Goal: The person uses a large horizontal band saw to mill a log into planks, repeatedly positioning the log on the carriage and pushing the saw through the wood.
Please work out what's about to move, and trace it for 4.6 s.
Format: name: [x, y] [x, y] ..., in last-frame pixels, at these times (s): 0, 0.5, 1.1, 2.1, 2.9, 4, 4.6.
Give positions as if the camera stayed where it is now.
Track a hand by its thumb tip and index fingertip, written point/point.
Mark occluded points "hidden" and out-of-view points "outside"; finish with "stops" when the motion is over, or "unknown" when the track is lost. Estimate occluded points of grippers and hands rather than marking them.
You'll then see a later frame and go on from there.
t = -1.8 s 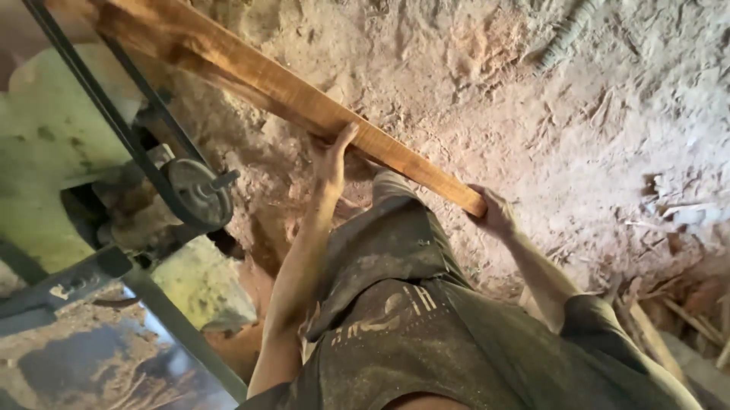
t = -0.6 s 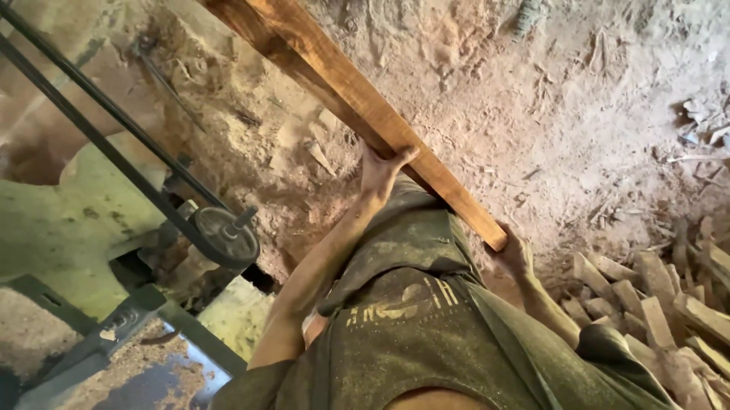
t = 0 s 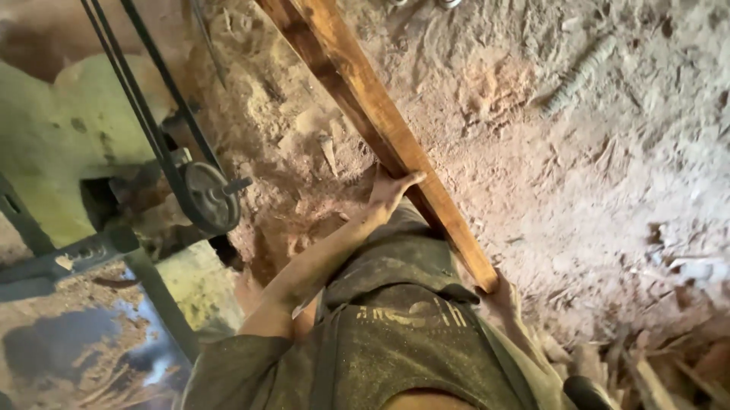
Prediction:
long orange-brown sawn planks: [376, 120] [373, 11] hidden hidden hidden hidden hidden
grey bark-covered log: hidden hidden hidden [119, 186] [130, 195] [192, 206] [247, 243]
right hand: [470, 276]/[490, 255] [387, 45]/[400, 29] [324, 131]/[320, 122] [163, 161]/[163, 152] [155, 195]/[128, 166] [219, 206]/[195, 175] [296, 240]/[280, 206]

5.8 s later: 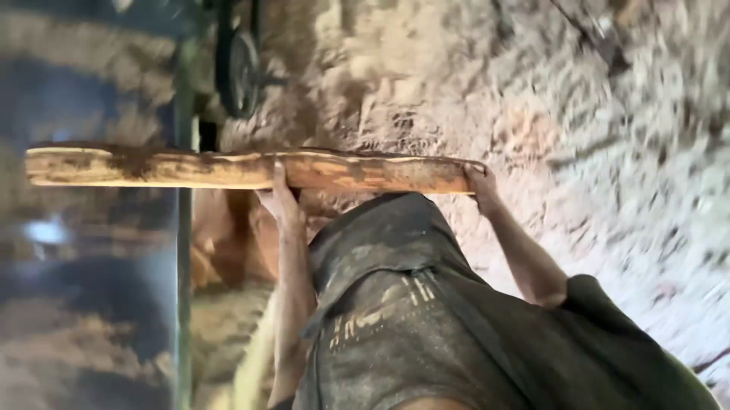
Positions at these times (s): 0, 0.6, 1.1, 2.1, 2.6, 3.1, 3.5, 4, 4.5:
orange plank with rough edge: [257, 171] [510, 35] hidden hidden hidden hidden hidden hidden hidden
left hand: [278, 160]/[260, 157] [352, 153]/[347, 124] [256, 217]/[242, 209] [234, 267]/[239, 270] [228, 268]/[233, 270] [223, 272]/[227, 273] [224, 267]/[227, 268] [221, 267]/[225, 269] [217, 266]/[223, 267]
right hand: [464, 164]/[463, 163] [511, 66]/[483, 66] [391, 126]/[386, 121] [298, 156]/[285, 139] [292, 158]/[279, 142] [287, 154]/[272, 139] [285, 152]/[266, 128] [277, 144]/[265, 123] [275, 143]/[262, 124]

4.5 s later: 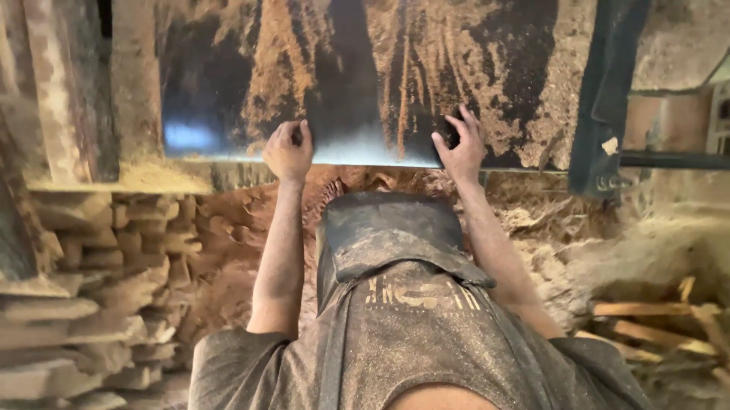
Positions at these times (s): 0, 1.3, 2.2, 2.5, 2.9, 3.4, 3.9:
grey bark-covered log: hidden outside [405, 32] [395, 98] [386, 153] [363, 189] hidden
orange plank with bark edge: hidden hidden hidden hidden hidden [411, 189] [441, 229]
left hand: [302, 121]/[300, 127] outside [431, 50]/[379, 22] [420, 121]/[372, 91] [390, 186]/[338, 162] [374, 259]/[360, 243] [379, 159]/[375, 151]
right hand: [436, 137]/[449, 120] [418, 5]/[428, 11] [402, 63]/[420, 48] [392, 134]/[412, 116] [385, 196]/[403, 170] [440, 265]/[430, 260] [477, 301]/[478, 287]

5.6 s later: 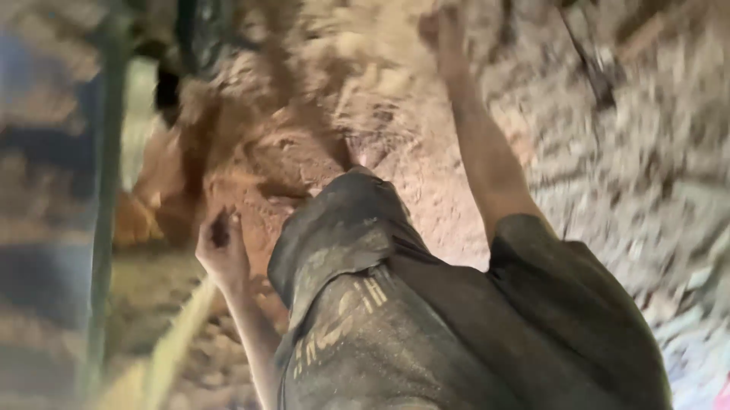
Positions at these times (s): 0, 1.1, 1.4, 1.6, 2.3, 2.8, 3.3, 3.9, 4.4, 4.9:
grey bark-covered log: hidden [77, 103] [89, 112] [97, 134] [173, 203] [246, 232] [280, 241] [382, 222] hidden hidden
left hand: [239, 215]/[228, 207] [122, 230]/[128, 236] [121, 230]/[125, 235] [120, 224]/[127, 230] [195, 203]/[159, 207] [264, 273]/[242, 271] [235, 249]/[255, 228] [273, 232]/[254, 183] [231, 329]/[223, 317] [275, 290]/[266, 283]
right hand: outside/[426, 2] [51, 108]/[46, 64] [75, 120]/[77, 87] [103, 150]/[105, 117] [193, 212]/[197, 195] [308, 244]/[303, 221] [432, 272]/[438, 244] [419, 266]/[419, 246] unknown

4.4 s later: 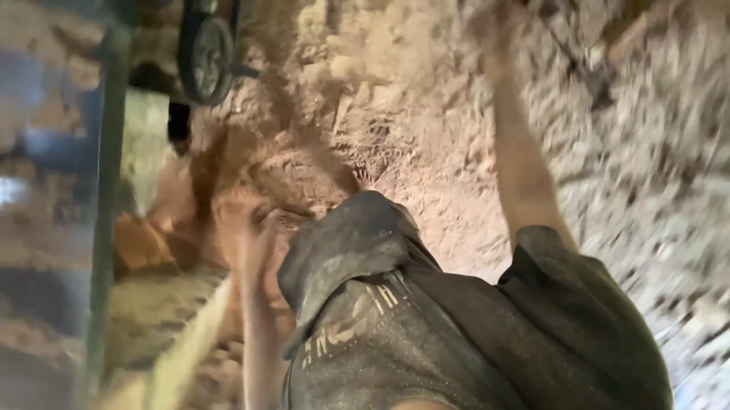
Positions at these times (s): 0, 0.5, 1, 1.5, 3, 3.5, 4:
left hand: [282, 215]/[274, 205] [319, 207]/[310, 201] [230, 209]/[220, 202] [212, 184]/[185, 181] unknown

